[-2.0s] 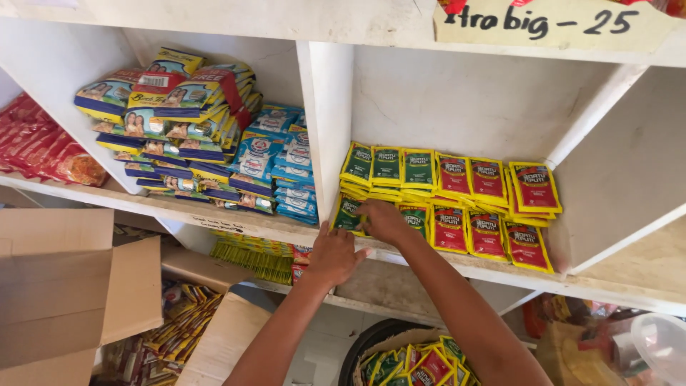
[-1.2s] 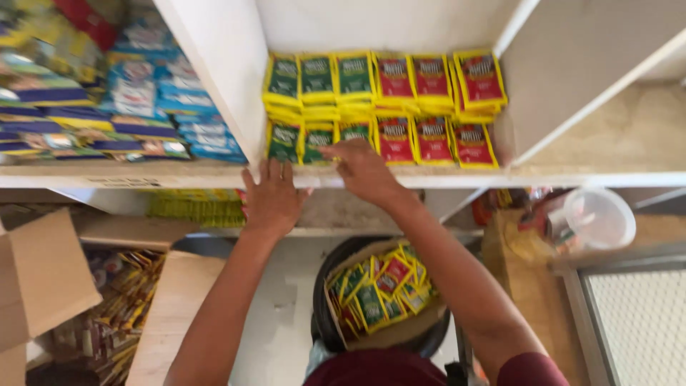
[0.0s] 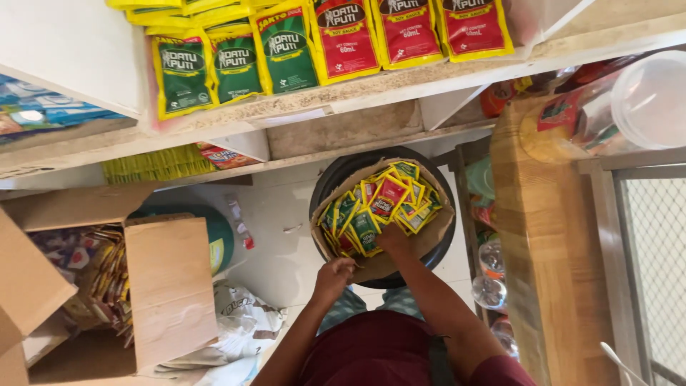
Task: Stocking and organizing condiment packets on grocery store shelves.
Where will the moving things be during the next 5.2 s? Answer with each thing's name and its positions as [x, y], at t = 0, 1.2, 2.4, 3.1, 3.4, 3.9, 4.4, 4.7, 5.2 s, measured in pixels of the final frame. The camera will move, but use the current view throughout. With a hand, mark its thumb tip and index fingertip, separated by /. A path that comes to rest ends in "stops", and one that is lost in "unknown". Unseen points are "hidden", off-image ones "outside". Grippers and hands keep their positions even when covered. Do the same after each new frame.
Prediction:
green Datu Puti sachet with yellow border: [366, 232] [393, 236] [297, 151] [209, 74] [201, 74] [201, 81] [190, 82] [188, 84] [185, 68]
left hand: [349, 270]/[354, 263] [383, 259]/[386, 239] [272, 184]/[264, 176] [180, 119]/[180, 104] [184, 125]/[180, 118] [243, 139]/[211, 113] [240, 147]/[206, 116] [243, 150]/[208, 120] [245, 152]/[202, 119]
right hand: [371, 243]/[379, 235] [391, 208]/[393, 183] [314, 160]/[312, 156] [222, 70]/[231, 67] [215, 69]/[224, 66] [217, 62]/[218, 49] [194, 85]/[180, 60] [191, 90]/[173, 53] [220, 73]/[215, 72]

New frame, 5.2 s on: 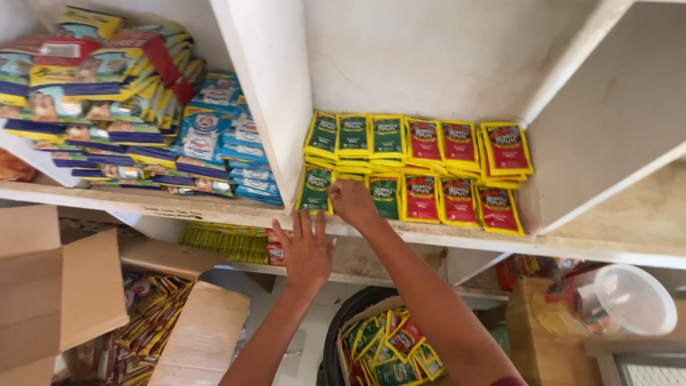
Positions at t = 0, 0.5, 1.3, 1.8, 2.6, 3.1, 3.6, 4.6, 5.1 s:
green Datu Puti sachet with yellow border: hidden hidden hidden hidden [418, 351] [427, 344] [434, 336] [412, 329] [416, 309]
left hand: [333, 240]/[318, 213] [352, 255]/[345, 228] [376, 370]/[380, 343] [377, 349]/[372, 330] [410, 349]/[406, 324] [405, 326]/[404, 319] [401, 301]/[402, 304] [407, 325]/[406, 323] [398, 295]/[403, 295]
right hand: [333, 193]/[328, 192] [392, 266]/[387, 262] [400, 385]/[399, 380] outside [414, 339]/[410, 333] [428, 330]/[428, 326] [443, 307]/[438, 310] [427, 325]/[423, 338] [420, 320]/[414, 319]

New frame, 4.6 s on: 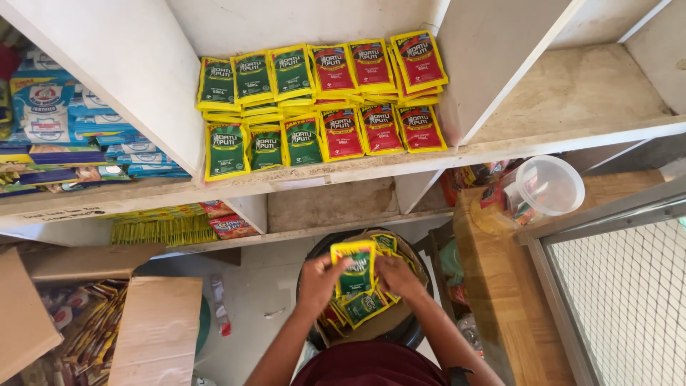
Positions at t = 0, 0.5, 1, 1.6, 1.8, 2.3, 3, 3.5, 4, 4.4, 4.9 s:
green Datu Puti sachet with yellow border: [354, 269] [346, 250] [324, 232] [272, 162] [271, 161] [267, 162] [268, 163] [268, 156] stops
left hand: [351, 266]/[351, 264] [334, 241]/[342, 240] [313, 235]/[319, 223] [263, 161]/[259, 157] [252, 147]/[246, 149] [249, 154]/[251, 152] [291, 173]/[280, 150] [278, 175]/[275, 151] [282, 185]/[280, 164] [291, 192]/[279, 160] [291, 193]/[286, 167]
right hand: [375, 260]/[375, 273] [359, 258]/[355, 259] [344, 220]/[341, 229] [288, 155]/[300, 163] [283, 158]/[294, 166] [279, 154]/[287, 162] [295, 174]/[300, 170] [295, 180]/[294, 177] [297, 182]/[300, 175] [351, 259]/[342, 256] [388, 302]/[389, 305]

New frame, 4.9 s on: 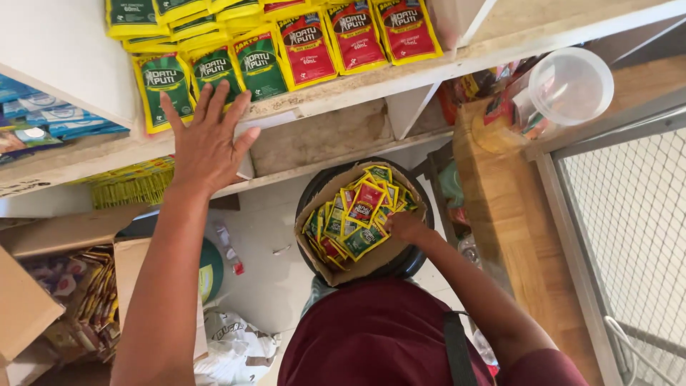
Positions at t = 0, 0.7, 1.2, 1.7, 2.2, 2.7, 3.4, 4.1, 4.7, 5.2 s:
green Datu Puti sachet with yellow border: hidden hidden hidden [379, 177] [379, 177] [385, 180] [373, 198] [360, 213] [324, 219] [335, 217]
left hand: [256, 129]/[247, 96] [328, 275]/[330, 261] [328, 280]/[331, 271] [338, 275]/[341, 265] [334, 283]/[337, 273] [332, 288]/[336, 280] [342, 240]/[335, 224] [362, 240]/[360, 216] [321, 209]/[333, 203] [341, 228]/[338, 204]
right hand: [388, 230]/[389, 233] [366, 250]/[354, 242] [363, 244]/[364, 242] [376, 245]/[376, 221] [379, 193]/[394, 180] [383, 185]/[392, 183] [386, 193]/[382, 191] [361, 215]/[360, 207] [352, 215]/[352, 198] [348, 194]/[352, 196]

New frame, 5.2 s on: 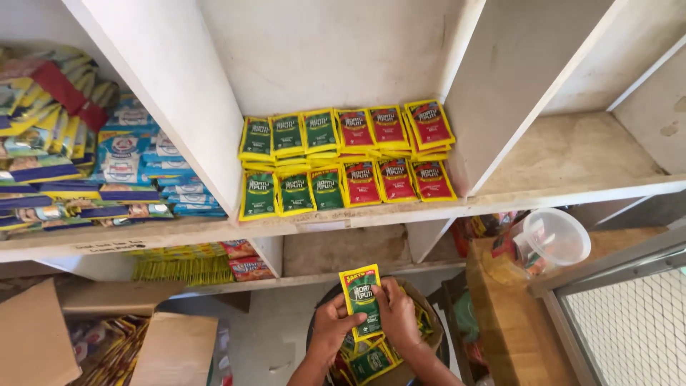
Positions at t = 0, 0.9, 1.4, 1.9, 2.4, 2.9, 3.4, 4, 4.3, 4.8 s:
green Datu Puti sachet with yellow border: [363, 302] [332, 184] [334, 186] [332, 176] stops
green Datu Puti sachet with yellow border: hidden hidden hidden hidden hidden hidden hidden [333, 340] [346, 334] [362, 327]
left hand: [365, 316]/[364, 295] [321, 198]/[315, 180] [314, 194]/[318, 182] [347, 196]/[344, 169] [349, 194]/[343, 173] [356, 201]/[351, 175] [341, 339]/[347, 328] [331, 378]/[337, 369] [333, 353]/[335, 344] [367, 340]/[364, 318]
right hand: [375, 287]/[377, 289] [345, 191]/[345, 184] [350, 192]/[347, 190] [353, 194]/[354, 194] [368, 196]/[363, 185] [404, 280]/[402, 273] [364, 350]/[359, 343] [332, 348]/[336, 326] [356, 339]/[351, 332] [383, 319]/[375, 314]

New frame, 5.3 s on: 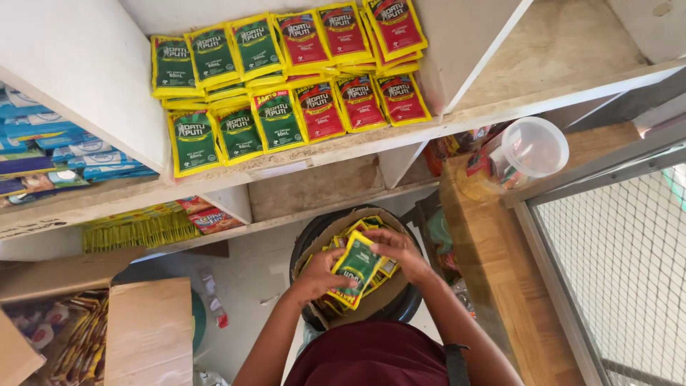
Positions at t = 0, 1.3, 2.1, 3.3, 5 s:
green Datu Puti sachet with yellow border: [355, 269] [321, 242] [250, 147] [240, 135] [235, 144]
left hand: [355, 285]/[358, 256] [309, 245]/[309, 236] [237, 148]/[234, 142] [269, 142]/[252, 113] outside/[435, 368]
right hand: [373, 250]/[367, 233] [337, 237]/[332, 239] [268, 142]/[269, 137] [285, 146]/[278, 122] [362, 292]/[363, 289]

